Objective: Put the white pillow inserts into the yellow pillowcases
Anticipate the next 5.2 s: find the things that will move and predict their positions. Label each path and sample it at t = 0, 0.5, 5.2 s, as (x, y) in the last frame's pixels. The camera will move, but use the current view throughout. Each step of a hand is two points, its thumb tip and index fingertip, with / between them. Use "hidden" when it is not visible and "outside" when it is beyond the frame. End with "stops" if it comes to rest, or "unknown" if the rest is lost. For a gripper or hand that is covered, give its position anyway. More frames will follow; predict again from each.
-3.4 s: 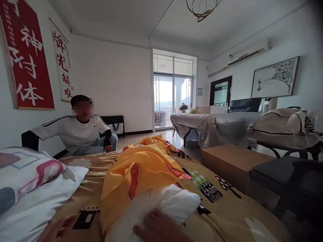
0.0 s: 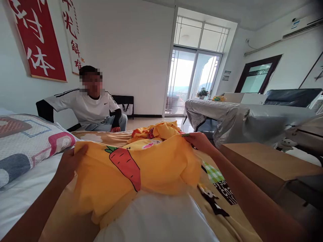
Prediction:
white pillow insert: (156, 220) (156, 220) (159, 205)
left hand: (92, 146)/(91, 152) (119, 175)/(125, 162) (130, 190)/(129, 196)
right hand: (184, 138)/(183, 141) (166, 170)/(162, 163) (151, 184)/(146, 180)

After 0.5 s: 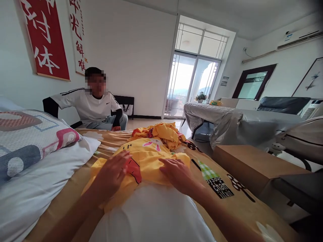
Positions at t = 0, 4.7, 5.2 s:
white pillow insert: (151, 215) (156, 196) (160, 197)
left hand: (122, 167)/(127, 157) (132, 179)/(132, 184) (131, 184)/(133, 187)
right hand: (163, 164)/(160, 158) (150, 177)/(145, 174) unknown

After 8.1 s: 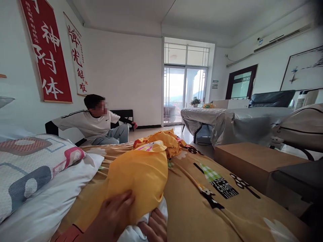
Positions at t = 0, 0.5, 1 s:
white pillow insert: (144, 225) (139, 211) (158, 205)
yellow pillowcase with carrot print: (134, 182) (132, 175) (164, 157)
left hand: (122, 218)/(134, 197) (127, 202)/(126, 197) (131, 183)/(128, 191)
right hand: (140, 231)/(136, 226) (131, 228)/(132, 229) (148, 193)/(144, 184)

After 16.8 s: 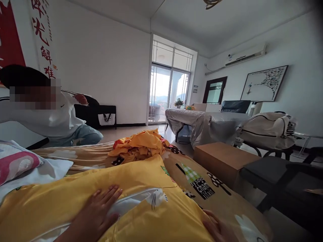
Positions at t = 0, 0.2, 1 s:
white pillow insert: (129, 204) (129, 204) (107, 216)
yellow pillowcase with carrot print: (106, 198) (105, 200) (99, 200)
left hand: (118, 212)/(124, 192) (115, 211)/(122, 193) (147, 217)/(151, 204)
right hand: (204, 219)/(199, 214) (208, 221)/(201, 208) (156, 180)/(152, 182)

